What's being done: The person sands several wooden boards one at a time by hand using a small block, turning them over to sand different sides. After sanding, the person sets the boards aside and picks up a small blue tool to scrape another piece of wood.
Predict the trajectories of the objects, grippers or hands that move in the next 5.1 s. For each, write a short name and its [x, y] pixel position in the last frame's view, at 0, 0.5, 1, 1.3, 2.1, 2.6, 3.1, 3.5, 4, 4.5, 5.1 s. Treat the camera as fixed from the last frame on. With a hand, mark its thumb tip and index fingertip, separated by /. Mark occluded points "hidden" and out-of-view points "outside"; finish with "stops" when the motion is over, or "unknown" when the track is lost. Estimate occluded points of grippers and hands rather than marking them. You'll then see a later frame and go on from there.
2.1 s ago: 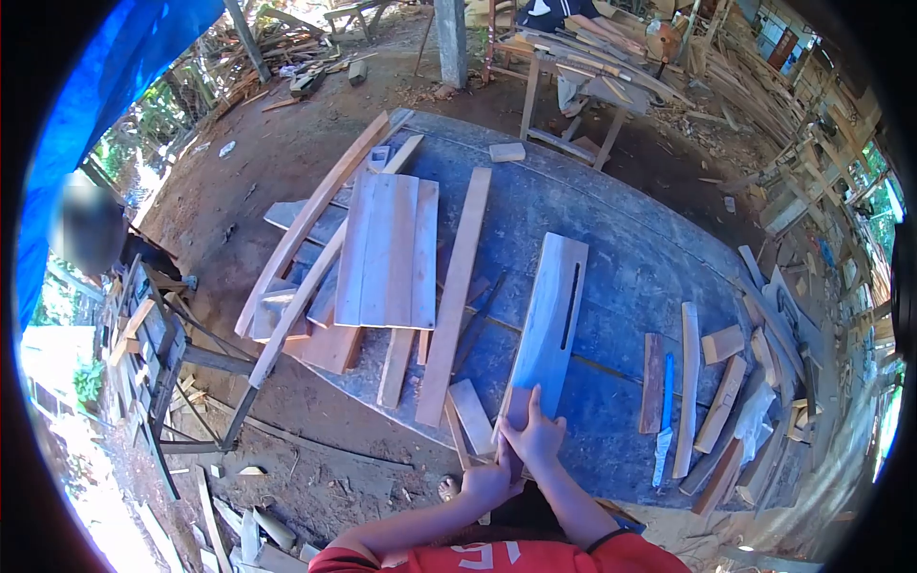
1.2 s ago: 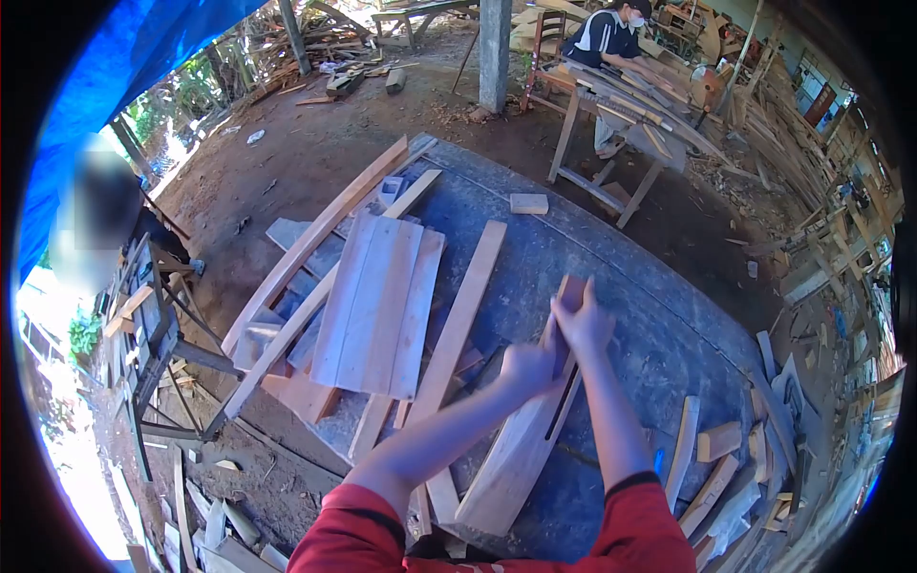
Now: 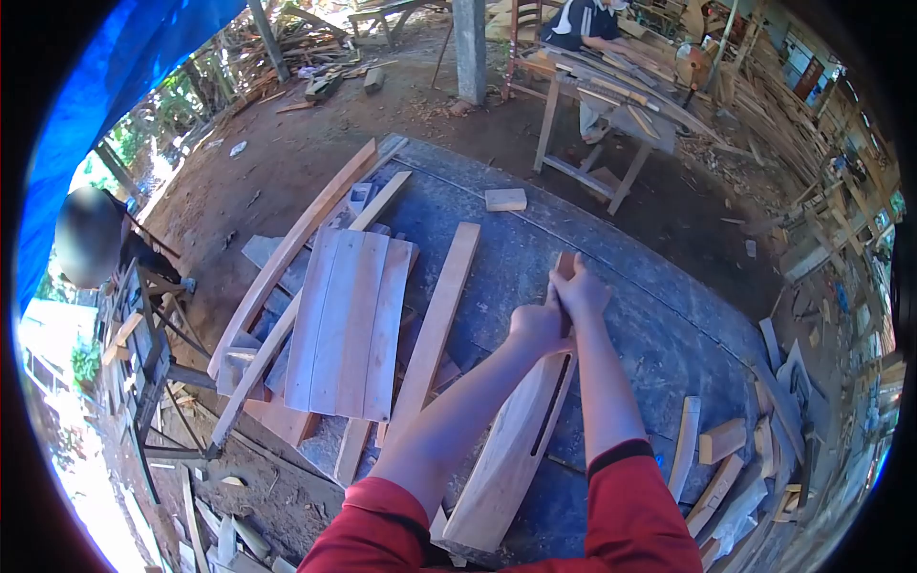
wide wooden board with slots: [521, 423] [521, 423] [521, 423] [521, 423] [521, 423] [521, 423] [521, 423] [519, 439] [514, 446] [500, 445] [502, 436]
reddish-brown sanding block: [560, 291] [473, 520] [523, 441] [581, 286] [503, 516] [588, 289] [556, 515] [551, 552] [535, 553] [498, 556] [473, 534]
left hand: [566, 344]/[548, 282] outside/[457, 529] [517, 502]/[506, 450] [586, 334]/[566, 275] [493, 567]/[484, 525] [591, 345]/[575, 281] [510, 548]/[499, 505] [500, 557]/[502, 510] [487, 560]/[487, 512] [466, 550]/[468, 501] outside/[448, 539]
right hand: [553, 273]/[580, 254] [464, 515]/[503, 492] [515, 432]/[552, 406] [570, 264]/[598, 244] [492, 513]/[535, 491] [578, 269]/[607, 256] [567, 498]/[584, 479] [563, 540]/[584, 517] [544, 540]/[571, 513] [496, 542]/[539, 512] [461, 522]/[507, 496]

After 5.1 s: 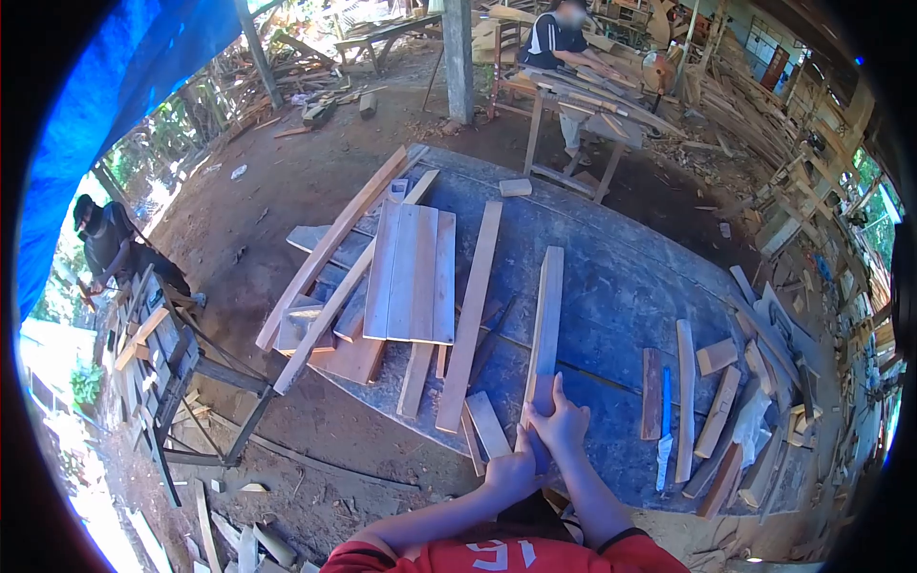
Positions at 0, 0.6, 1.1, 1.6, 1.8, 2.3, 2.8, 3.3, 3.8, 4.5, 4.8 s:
wide wooden board with slots: [546, 341] [546, 341] [546, 341] [546, 341] [546, 341] [546, 341] [546, 341] [546, 341] [546, 342] [558, 332] [564, 332]
reddish-brown sanding block: [540, 415] [552, 219] [540, 420] [553, 275] [558, 219] [538, 421] [552, 305] [585, 274] [601, 441] [571, 421] [569, 420]
left hand: [557, 478]/[520, 428] [573, 255]/[537, 214] [549, 487]/[529, 439] [565, 328]/[540, 280] [576, 252]/[548, 212] [545, 491]/[524, 440] [564, 364]/[541, 313] [580, 322]/[545, 267] [541, 436]/[519, 404] [525, 401]/[516, 381] [539, 389]/[535, 370]
right hand: [528, 407]/[561, 375] [538, 207]/[557, 189] [528, 417]/[560, 382] [542, 265]/[565, 243] [546, 208]/[567, 190] [526, 417]/[562, 383] [541, 294]/[566, 270] [581, 247]/[599, 235] [605, 419]/[614, 402] [569, 400]/[590, 382] [564, 402]/[595, 380]

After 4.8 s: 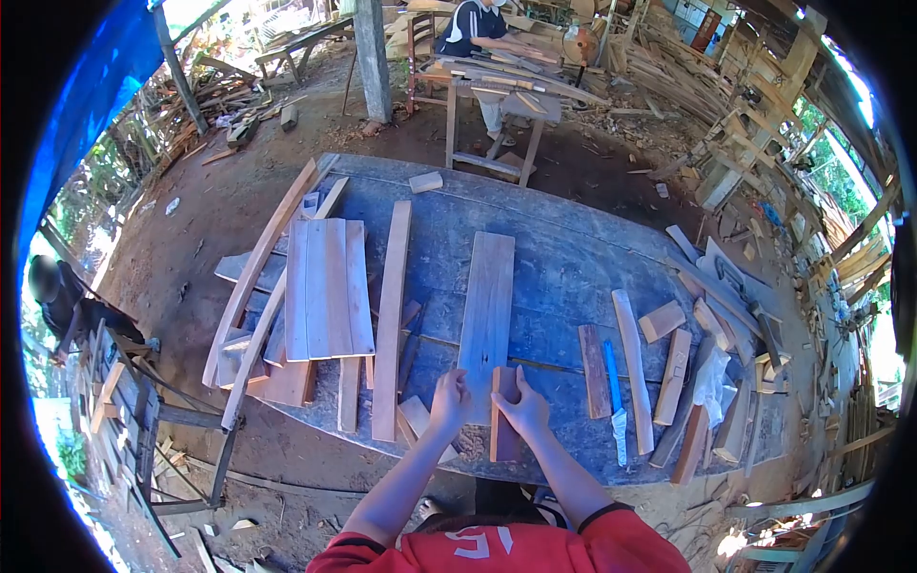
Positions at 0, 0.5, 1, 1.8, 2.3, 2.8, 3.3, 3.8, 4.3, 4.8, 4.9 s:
reddish-brown sanding block: [503, 414] [498, 356] [507, 209] [476, 339] [488, 222] [466, 400] [489, 212] [480, 381] [490, 313] [499, 224] [500, 280]
left hand: [465, 388]/[458, 369] [516, 407]/[477, 358] [517, 244]/[489, 201] [495, 391]/[459, 346] [501, 263]/[468, 220] [485, 454]/[449, 408] [503, 230]/[474, 198] [503, 435]/[460, 389] [512, 360]/[472, 320] [515, 267]/[482, 225] [517, 329]/[482, 285]
right hand: [493, 397]/[524, 369] [485, 352]/[512, 326] [496, 199]/[520, 183] [466, 339]/[491, 310] [476, 214]/[502, 192] [456, 398]/[483, 369] [480, 202]/[499, 188] [467, 380]/[502, 349] [478, 311]/[495, 289] [490, 221]/[505, 206] [489, 276]/[504, 258]

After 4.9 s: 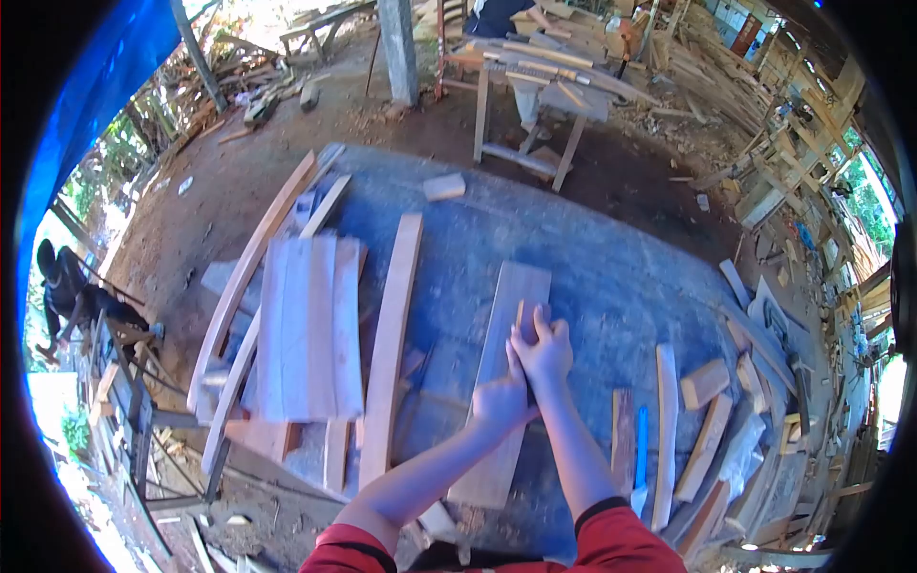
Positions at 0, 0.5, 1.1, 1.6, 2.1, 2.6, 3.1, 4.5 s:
reddish-brown sanding block: [527, 341] [510, 439] [557, 287] [499, 478] [543, 235] [487, 464] [512, 313] [528, 232]
left hand: [542, 407]/[504, 347] [518, 498]/[488, 451] [573, 347]/[537, 283] [507, 538]/[477, 490] [554, 266]/[524, 219] [506, 523]/[466, 478] [525, 360]/[492, 314] [542, 270]/[511, 222]
right hand: [514, 334]/[536, 311] [496, 439]/[519, 417] [545, 270]/[569, 249] [483, 479]/[510, 456] [535, 214]/[554, 200] [474, 465]/[498, 440] [502, 299]/[522, 278] [517, 217]/[537, 205]

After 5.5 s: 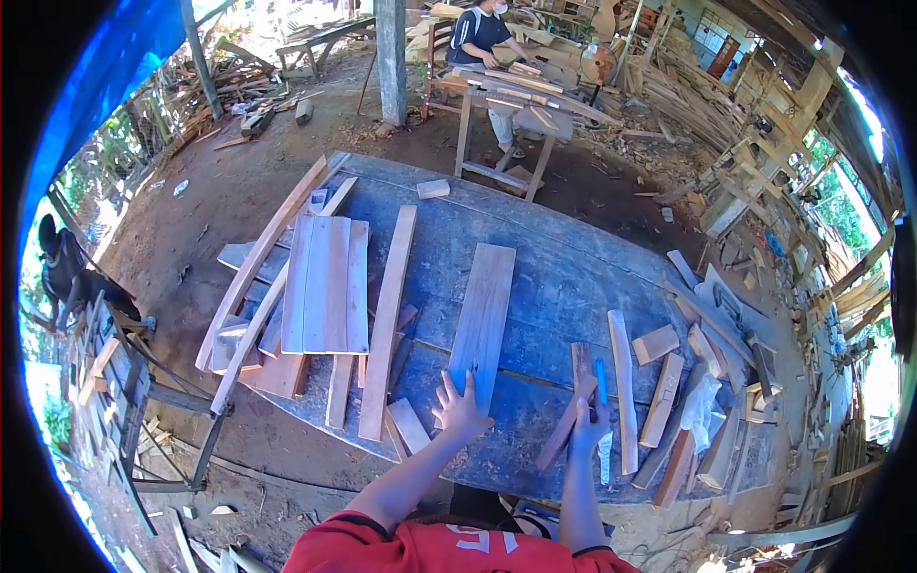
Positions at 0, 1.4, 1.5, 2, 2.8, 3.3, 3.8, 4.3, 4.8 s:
reddish-brown sanding block: [566, 423] [481, 426] [473, 429] [464, 379] [468, 334] [460, 367] [484, 212] [458, 409] [478, 230]
left hand: [491, 424]/[465, 373] [452, 427]/[440, 393] [451, 431]/[430, 395] [479, 445]/[446, 392] [488, 391]/[449, 337] [479, 437]/[442, 379] [497, 249]/[472, 201] [479, 478]/[440, 425] [495, 262]/[465, 219]
right hand: [582, 400]/[596, 387] [478, 402]/[498, 379] [466, 404]/[488, 380] [455, 367]/[476, 346] [457, 316]/[478, 298] [448, 359]/[470, 336] [475, 202]/[493, 195] [444, 405]/[466, 381] [472, 215]/[487, 204]

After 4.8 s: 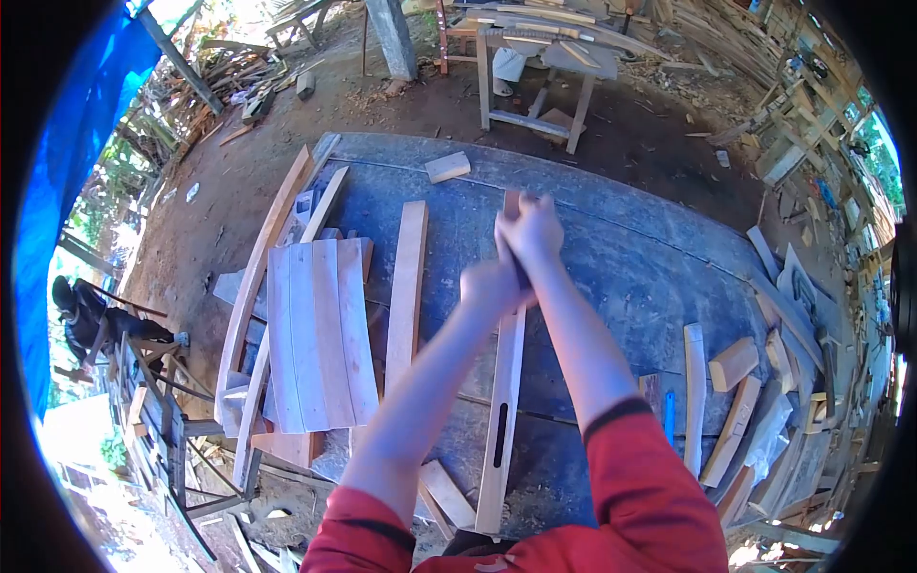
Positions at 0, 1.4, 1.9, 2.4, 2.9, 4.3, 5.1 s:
reddish-brown sanding block: [513, 241] [539, 225] [487, 520] [515, 239] [497, 471] [491, 499] [516, 357]
left hand: [541, 294]/[491, 228] [563, 299]/[510, 213] outside/[469, 533] [538, 289]/[493, 228] [524, 530]/[477, 483] [509, 558]/[470, 512] [545, 435]/[493, 360]
right hand: [502, 216]/[523, 196] [520, 189]/[542, 164] [470, 518]/[489, 496] [503, 212]/[520, 194] [478, 461]/[502, 431] [471, 496]/[491, 474] [497, 327]/[525, 287]

